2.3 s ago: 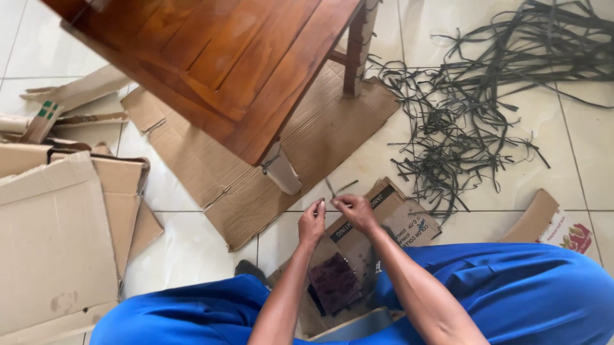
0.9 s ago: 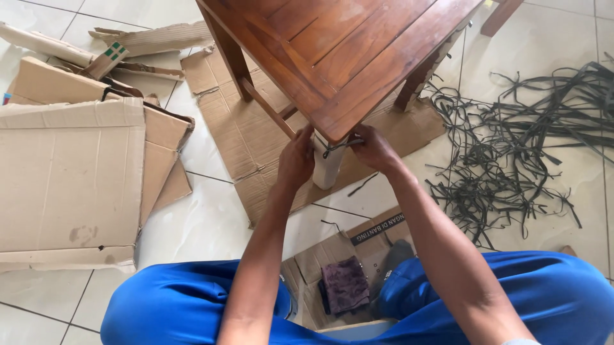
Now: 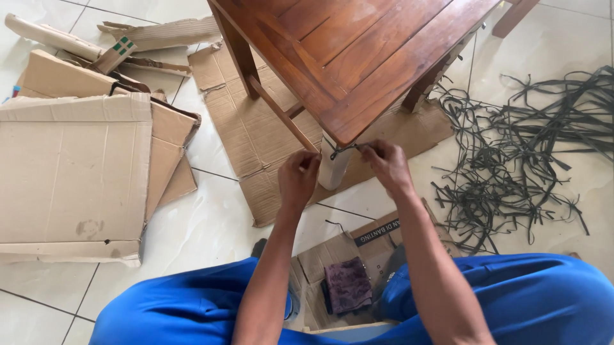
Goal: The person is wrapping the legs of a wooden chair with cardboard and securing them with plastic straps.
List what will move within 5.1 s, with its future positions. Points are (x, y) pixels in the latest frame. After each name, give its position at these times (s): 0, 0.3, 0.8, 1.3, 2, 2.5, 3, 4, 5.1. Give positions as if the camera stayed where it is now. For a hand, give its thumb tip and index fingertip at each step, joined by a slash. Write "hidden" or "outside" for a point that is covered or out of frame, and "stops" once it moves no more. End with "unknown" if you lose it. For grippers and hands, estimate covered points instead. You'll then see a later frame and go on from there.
black plastic strap: (353, 147) (350, 164) (337, 174) (335, 176) (333, 173) (333, 172) (335, 168) (331, 171) (335, 164)
left hand: (321, 159)/(318, 159) (327, 162)/(325, 162) (335, 170)/(329, 173) (339, 178)/(332, 177) (337, 188)/(336, 183) (329, 180)/(330, 179) (320, 153)/(330, 166) (324, 177)/(324, 173) (323, 167)/(331, 163)
right hand: (359, 148)/(358, 152) (350, 170)/(350, 174) (340, 174)/(343, 177) (337, 171)/(340, 172) (333, 176)/(338, 175) (338, 176)/(334, 170) (338, 173)/(337, 174) (341, 179)/(335, 170) (353, 179)/(344, 171)

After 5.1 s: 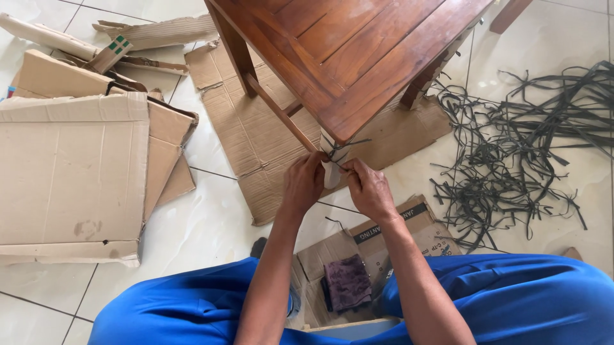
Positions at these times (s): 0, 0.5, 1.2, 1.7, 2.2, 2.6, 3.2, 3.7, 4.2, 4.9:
left hand: (320, 164)/(328, 160) (318, 166)/(324, 161) (324, 178)/(324, 174) (329, 178)/(329, 177) (332, 161)/(327, 165) (333, 166)/(331, 166) (334, 169)/(333, 168) (326, 176)/(331, 169) (328, 173)/(328, 168) (323, 158)/(322, 158)
right hand: (350, 176)/(342, 168) (357, 171)/(347, 163) (340, 174)/(327, 163) (336, 171)/(332, 168) (340, 172)/(332, 171) (337, 173)/(332, 173) (339, 171)/(342, 167) (335, 178)/(333, 170) (334, 177)/(333, 168) (346, 175)/(345, 176)

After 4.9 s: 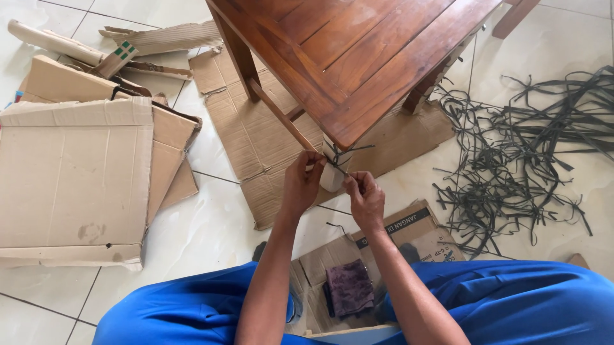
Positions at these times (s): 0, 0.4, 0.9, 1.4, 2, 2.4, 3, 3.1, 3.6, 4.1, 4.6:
black plastic strap: hidden hidden hidden hidden hidden hidden (433, 189) (409, 191) (354, 209) (380, 187) (360, 173)
left hand: (324, 161)/(323, 161) (320, 158)/(322, 159) (329, 163)/(328, 164) (338, 171)/(328, 169) (345, 208)/(338, 210) (350, 234)/(346, 234) (350, 235)/(345, 234) (353, 232)/(349, 231) (354, 210)/(351, 209) (313, 180)/(313, 176) (319, 150)/(322, 131)
right hand: (348, 178)/(347, 179) (349, 186)/(346, 185) (341, 187)/(341, 186) (335, 190)/(336, 188) (375, 199)/(375, 197) (434, 207)/(439, 204) (432, 213)/(433, 203) (415, 204)/(410, 199) (358, 219)/(358, 213) (380, 170)/(380, 176) (345, 150)/(348, 152)

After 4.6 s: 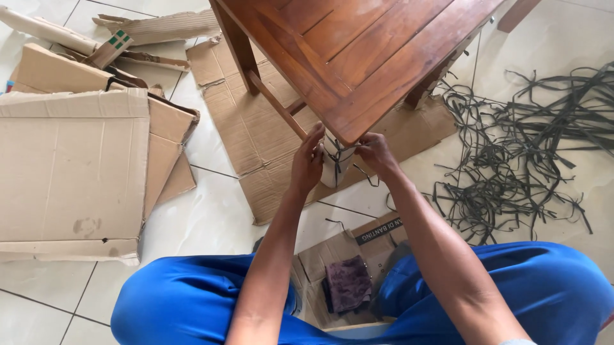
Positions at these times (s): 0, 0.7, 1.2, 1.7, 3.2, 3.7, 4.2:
black plastic strap: (363, 170) (374, 178) (347, 175) (355, 171) (336, 182) (334, 181) (338, 176)
left hand: (322, 146)/(326, 126) (313, 163)/(315, 164) (332, 166)/(334, 164) (332, 179)/(332, 175) (336, 188)/(337, 180) (329, 186)/(328, 184) (333, 168)/(335, 173)
right hand: (348, 146)/(351, 148) (359, 149)/(358, 156) (350, 170)/(347, 172) (362, 172)/(353, 174) (339, 188)/(340, 181) (342, 183)/(334, 177) (339, 180)/(338, 181)

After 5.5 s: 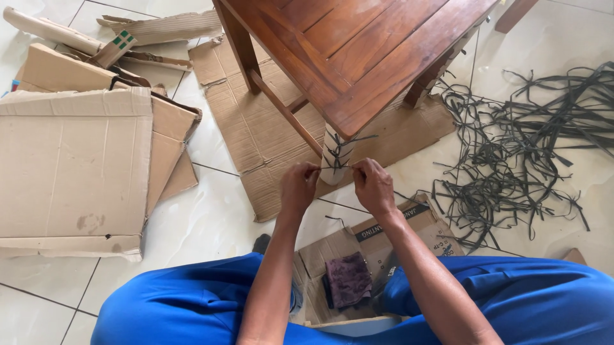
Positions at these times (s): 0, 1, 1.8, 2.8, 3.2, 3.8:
left hand: (319, 173)/(319, 169) (320, 178)/(328, 179) (329, 171)/(329, 168) (326, 179)/(333, 172) (324, 175)/(330, 169) (326, 169)/(330, 163)
right hand: (355, 169)/(353, 166) (339, 179)/(332, 169) (333, 176)/(331, 173) (333, 179)/(335, 172) (331, 179)/(333, 173) (342, 187)/(341, 183)

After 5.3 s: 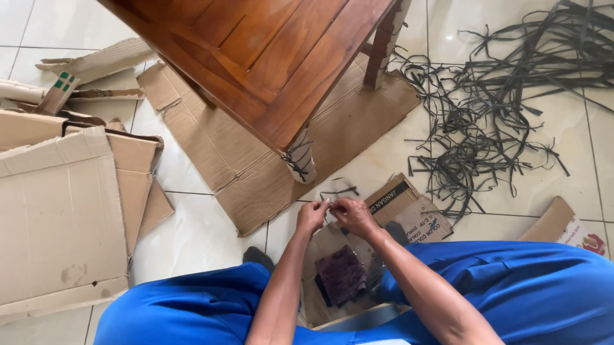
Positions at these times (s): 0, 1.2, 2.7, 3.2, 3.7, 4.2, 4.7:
black plastic strap: (335, 193) (330, 144) (303, 200) (304, 199) (302, 198) (300, 190) (300, 185)
left hand: (329, 201)/(328, 208) (283, 162)/(288, 153) (304, 186)/(300, 190) (306, 190)/(302, 193) (305, 190)/(302, 191) (303, 197)/(301, 192) (293, 181)/(298, 187)
right hand: (331, 213)/(330, 207) (321, 152)/(320, 152) (305, 204)/(302, 199) (310, 202)/(306, 199) (307, 199)/(305, 190) (313, 193)/(298, 186) (302, 187)/(301, 187)

